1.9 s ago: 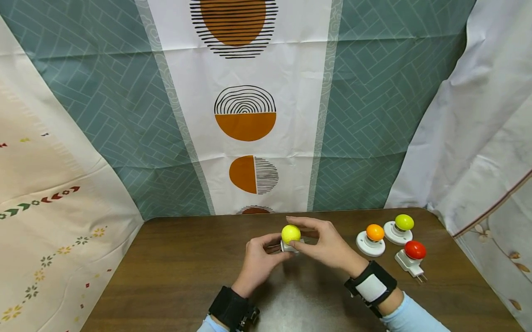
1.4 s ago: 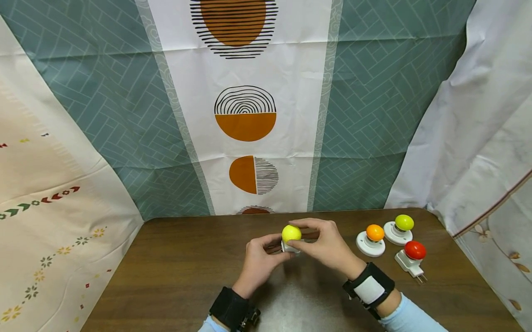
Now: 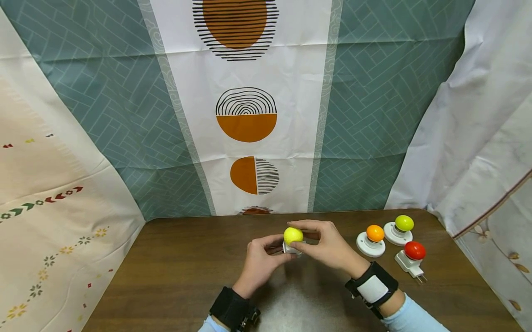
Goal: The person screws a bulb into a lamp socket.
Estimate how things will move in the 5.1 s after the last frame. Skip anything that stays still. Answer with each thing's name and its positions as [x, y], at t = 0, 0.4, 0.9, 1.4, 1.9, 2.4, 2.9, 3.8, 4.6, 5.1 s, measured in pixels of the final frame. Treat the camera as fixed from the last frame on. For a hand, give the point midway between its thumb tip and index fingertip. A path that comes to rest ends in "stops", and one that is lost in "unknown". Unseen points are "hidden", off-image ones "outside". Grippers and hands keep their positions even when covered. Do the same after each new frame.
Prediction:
yellow light bulb: [293, 236] [292, 235] [292, 234] [292, 237] [293, 235] [291, 237] [290, 237] [291, 243] [331, 237] [370, 249]
white plug-in lamp socket: [292, 250] [291, 249] [291, 249] [292, 249] [291, 249] [291, 250] [291, 248] [291, 254] [323, 251] [362, 262]
left hand: [290, 246] [289, 244] [290, 245] [289, 246] [290, 245] [289, 245] [287, 244] [287, 250] [267, 240] [265, 242]
right hand: [288, 236] [289, 234] [287, 235] [288, 237] [288, 236] [288, 238] [291, 241] [288, 251] [326, 246] [364, 257]

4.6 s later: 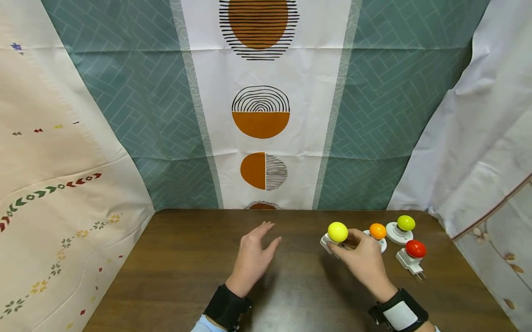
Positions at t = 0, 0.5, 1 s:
yellow light bulb: [338, 231] [373, 245] [385, 251]
white plug-in lamp socket: [329, 244] [365, 257] [376, 263]
right hand: [332, 240] [368, 252] [381, 259]

